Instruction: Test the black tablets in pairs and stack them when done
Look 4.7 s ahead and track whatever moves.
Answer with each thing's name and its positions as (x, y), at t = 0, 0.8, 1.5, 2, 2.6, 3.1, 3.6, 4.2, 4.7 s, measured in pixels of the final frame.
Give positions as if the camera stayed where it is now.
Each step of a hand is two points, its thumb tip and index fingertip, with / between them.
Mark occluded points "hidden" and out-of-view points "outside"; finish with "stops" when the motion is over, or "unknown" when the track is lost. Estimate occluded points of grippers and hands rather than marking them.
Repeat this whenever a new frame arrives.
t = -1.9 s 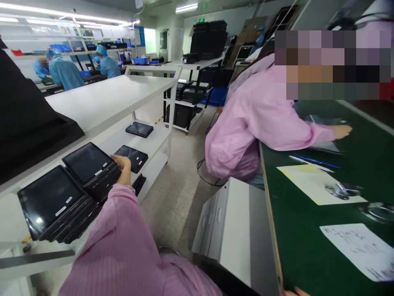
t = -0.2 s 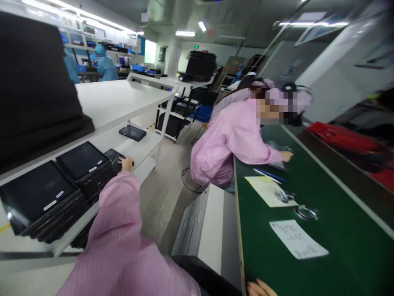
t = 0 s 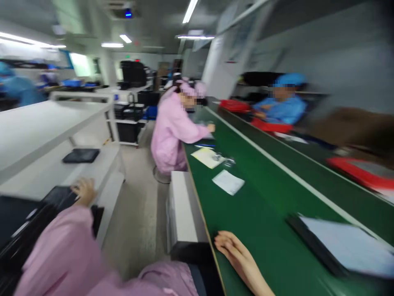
black tablet with protective film: (348, 248) (348, 248) outside outside outside outside outside outside outside
left hand: (99, 188)/(96, 179) (321, 251)/(310, 221) outside/(346, 289) outside outside outside outside outside outside
right hand: (227, 241)/(220, 234) (338, 291)/outside outside outside outside outside outside unknown

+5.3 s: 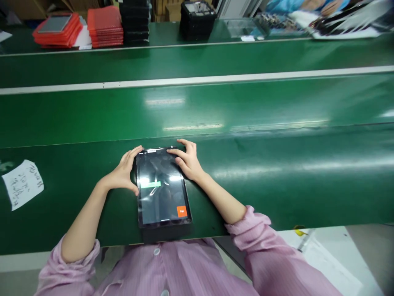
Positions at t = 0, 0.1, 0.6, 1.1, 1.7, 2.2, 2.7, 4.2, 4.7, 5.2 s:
black tablet with protective film: (161, 186) (161, 185) (161, 188) (159, 191) (161, 188) (161, 187) (162, 185) (161, 191) (163, 196) (163, 174)
right hand: (177, 159)/(168, 151) (176, 161)/(168, 162) (175, 157)/(169, 149) (196, 149)/(176, 144) (170, 164)/(165, 154) (170, 172)/(167, 172) (183, 153)/(174, 146) (182, 153)/(174, 153) (168, 191)/(175, 151) (180, 150)/(183, 134)

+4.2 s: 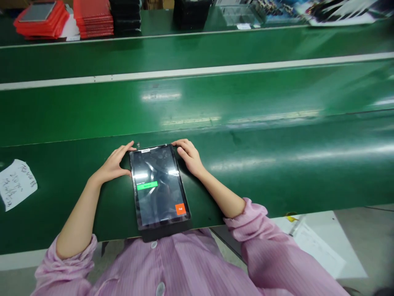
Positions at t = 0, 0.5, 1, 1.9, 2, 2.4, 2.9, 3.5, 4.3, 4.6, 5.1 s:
black tablet with protective film: (158, 186) (160, 191) (160, 169) (159, 171) (158, 172) (159, 172) (158, 173) (158, 172) (177, 174) (173, 179) (169, 178)
left hand: (134, 170)/(134, 142) (135, 169)/(137, 149) (132, 151)/(131, 132) (135, 161)/(131, 137) (135, 161)/(131, 137) (136, 167)/(132, 137) (136, 177)/(130, 136) (136, 175)/(129, 135) (138, 164)/(134, 139) (137, 163)/(136, 142) (137, 163)/(137, 143)
right hand: (177, 147)/(170, 147) (165, 185)/(170, 145) (176, 144)/(178, 128) (183, 146)/(175, 152) (182, 146)/(176, 152) (181, 147)/(175, 147) (177, 155)/(175, 158) (195, 158)/(174, 150) (193, 151)/(188, 147) (183, 156)/(178, 152) (186, 153)/(174, 154)

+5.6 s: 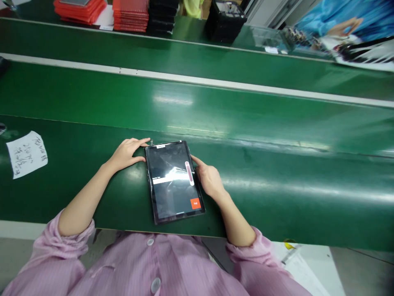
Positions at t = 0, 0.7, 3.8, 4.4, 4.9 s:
black tablet with protective film: (175, 179) (175, 177) (166, 163) (162, 169) (164, 147)
left hand: (147, 158)/(150, 139) (147, 159)/(150, 138) (149, 148)/(150, 136) (148, 152)/(153, 138) (147, 149)/(152, 138)

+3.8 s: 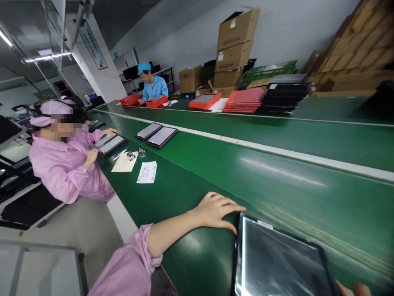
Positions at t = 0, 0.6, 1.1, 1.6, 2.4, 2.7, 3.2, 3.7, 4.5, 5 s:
black tablet with protective film: (283, 265) (278, 268) (282, 239) (302, 201) (341, 201) stops
black tablet with protective film: (162, 136) (162, 136) (162, 136) (162, 136) (162, 136) (162, 136) (162, 136) (162, 136) (162, 136) (198, 146)
black tablet with protective film: (148, 131) (148, 131) (148, 131) (148, 131) (148, 131) (148, 131) (148, 131) (148, 131) (148, 131) (174, 141)
left hand: (237, 222)/(244, 208) (235, 227)/(248, 213) (236, 222)/(247, 213) (233, 216)/(241, 205) (215, 185)/(216, 180) (168, 151)/(168, 150) (158, 148)/(166, 146) (161, 147)/(168, 147) (161, 149)/(166, 147) (177, 149)/(185, 149)

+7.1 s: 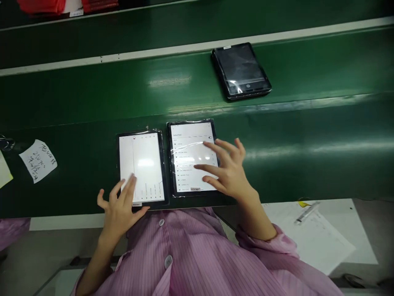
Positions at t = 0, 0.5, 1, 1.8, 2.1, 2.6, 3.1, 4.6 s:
left hand: (148, 202)/(137, 180) (149, 201)/(125, 179) (148, 203)/(128, 181) (135, 192)/(119, 167) (134, 189)/(121, 167) (147, 126)/(150, 127) (155, 139)/(156, 130) (165, 123)/(159, 132)
right hand: (201, 179)/(194, 168) (189, 182)/(183, 169) (192, 182)/(189, 167) (187, 176)/(186, 160) (203, 166)/(207, 146) (208, 120)/(200, 113) (214, 123)/(201, 131) (218, 122)/(203, 127)

